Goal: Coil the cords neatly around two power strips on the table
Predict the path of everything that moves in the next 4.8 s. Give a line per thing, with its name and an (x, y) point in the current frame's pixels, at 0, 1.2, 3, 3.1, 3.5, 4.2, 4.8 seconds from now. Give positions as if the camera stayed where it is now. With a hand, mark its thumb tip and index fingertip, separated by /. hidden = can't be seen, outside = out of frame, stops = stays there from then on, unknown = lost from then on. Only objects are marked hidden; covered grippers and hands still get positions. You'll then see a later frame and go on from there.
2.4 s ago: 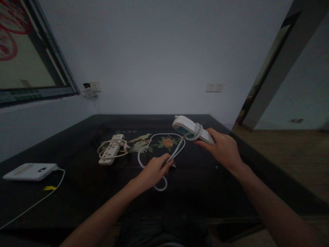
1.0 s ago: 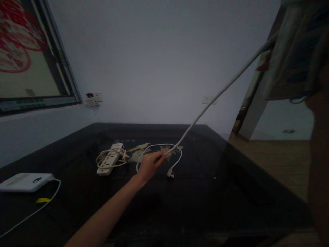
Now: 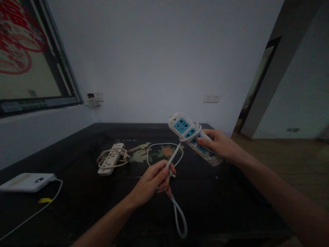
white power strip with blue sockets and cord: (195, 137) (184, 169) (175, 181) (176, 171) (191, 141) (192, 163) (173, 178)
left hand: (169, 167)/(174, 172) (176, 167)/(168, 167) unknown
right hand: (194, 140)/(191, 142) (189, 175)/(194, 168) (183, 190)/(180, 168) (181, 180)/(180, 160) (192, 150)/(197, 145) (191, 164)/(196, 163) (178, 188)/(181, 176)

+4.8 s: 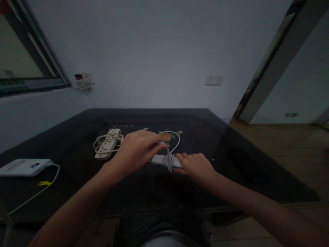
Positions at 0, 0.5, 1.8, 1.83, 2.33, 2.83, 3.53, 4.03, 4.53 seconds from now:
white power strip with blue sockets and cord: (171, 161) (163, 175) (165, 176) (164, 177) (158, 189) (174, 151) (198, 141) (190, 152) (173, 176)
left hand: (165, 146)/(162, 146) (169, 147)/(164, 150) (153, 134)/(151, 140) (154, 134)/(152, 140) (161, 149)/(158, 160) unknown
right hand: (176, 170)/(179, 159) (168, 184)/(170, 171) (182, 188)/(175, 171) (182, 188)/(175, 173) (181, 180)/(172, 174) (187, 163)/(179, 138) (199, 151)/(199, 141) (194, 163)/(194, 156) (188, 183)/(183, 172)

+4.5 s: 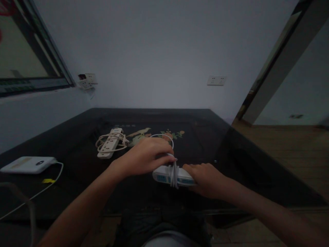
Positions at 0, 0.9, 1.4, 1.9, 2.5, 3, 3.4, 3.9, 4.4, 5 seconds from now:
white power strip with blue sockets and cord: (175, 176) (163, 186) (163, 179) (168, 150) (171, 150) (213, 134) (199, 146) (184, 165) (190, 164) (173, 175)
left hand: (174, 159)/(171, 161) (165, 155)/(161, 160) (170, 159)/(170, 163) (172, 165)/(171, 151) (174, 162)/(174, 156) (156, 167)/(153, 171) (162, 169)/(157, 169) (151, 150)/(149, 150) (152, 151)/(150, 150) (184, 141)/(181, 142)
right hand: (190, 183)/(185, 173) (181, 180)/(173, 176) (181, 180)/(168, 164) (175, 167)/(175, 145) (176, 168)/(180, 146) (208, 146)/(217, 135) (201, 156)/(205, 144) (190, 178)/(186, 159) (193, 175)/(190, 166) (188, 184)/(181, 172)

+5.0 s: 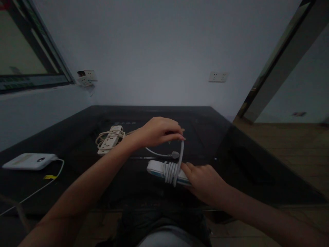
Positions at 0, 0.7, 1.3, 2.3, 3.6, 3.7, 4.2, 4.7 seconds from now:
white power strip with blue sockets and cord: (172, 173) (160, 177) (158, 188) (176, 148) (219, 128) (222, 128) (200, 141) (171, 165)
left hand: (183, 138)/(181, 140) (179, 139)/(175, 143) (178, 138)/(174, 141) (165, 150)/(169, 151) (160, 164)/(157, 171) (161, 164)/(159, 171) (161, 145)/(160, 146) (171, 129)/(170, 130)
right hand: (188, 181)/(180, 170) (179, 181)/(174, 177) (171, 208)/(166, 187) (180, 168)/(187, 143) (214, 135)/(216, 133) (216, 134)/(218, 134) (202, 148)/(204, 141) (184, 172)/(177, 157)

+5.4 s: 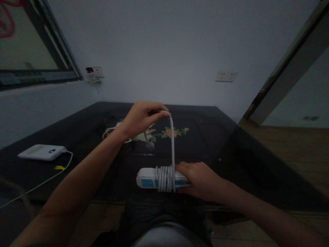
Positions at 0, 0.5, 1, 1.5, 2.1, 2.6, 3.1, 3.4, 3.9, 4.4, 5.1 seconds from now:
white power strip with blue sockets and cord: (166, 178) (162, 189) (214, 104) (230, 108) (206, 137) (191, 143) (170, 160) (161, 178) (154, 183) (179, 135) (187, 133)
left hand: (169, 115)/(169, 117) (169, 125)/(169, 128) (174, 136)/(175, 143) (162, 150)/(160, 155) (175, 165)/(165, 167) (183, 174)/(175, 173) (180, 149)/(169, 147) (170, 134)/(160, 135) (167, 140)/(160, 143) (173, 156)/(170, 158) (177, 179)/(185, 169)
right hand: (179, 190)/(171, 170) (187, 183)/(175, 174) (212, 137)/(252, 96) (224, 123)/(238, 111) (204, 141)/(209, 142) (190, 149)/(195, 147) (172, 170)/(175, 155) (170, 187)/(168, 162) (164, 211)/(170, 164) (187, 160)/(198, 131) (190, 139)/(198, 133)

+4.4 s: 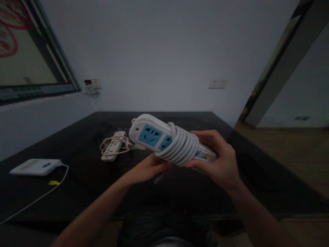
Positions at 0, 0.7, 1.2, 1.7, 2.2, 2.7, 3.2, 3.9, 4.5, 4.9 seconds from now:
white power strip with blue sockets and cord: (175, 143) (184, 140) (167, 158) (164, 181) (164, 181) (169, 186) (167, 184) (167, 184) (169, 173) (172, 174)
left hand: (170, 164)/(168, 166) (176, 187)/(183, 177) (172, 179)/(174, 171) (168, 176)/(167, 164) (171, 166)/(175, 161) (158, 161)/(173, 166) (157, 161)/(164, 158) (160, 162)/(168, 165) (170, 168)/(168, 166) (178, 188)/(173, 163)
right hand: (182, 168)/(192, 139) (187, 146)/(194, 139) (173, 167)/(174, 154) (171, 170)/(167, 167) (169, 150)/(164, 149) (167, 219)/(179, 169) (169, 196)/(174, 169) (173, 192)/(175, 169) (159, 180)/(160, 173) (161, 178)/(165, 173)

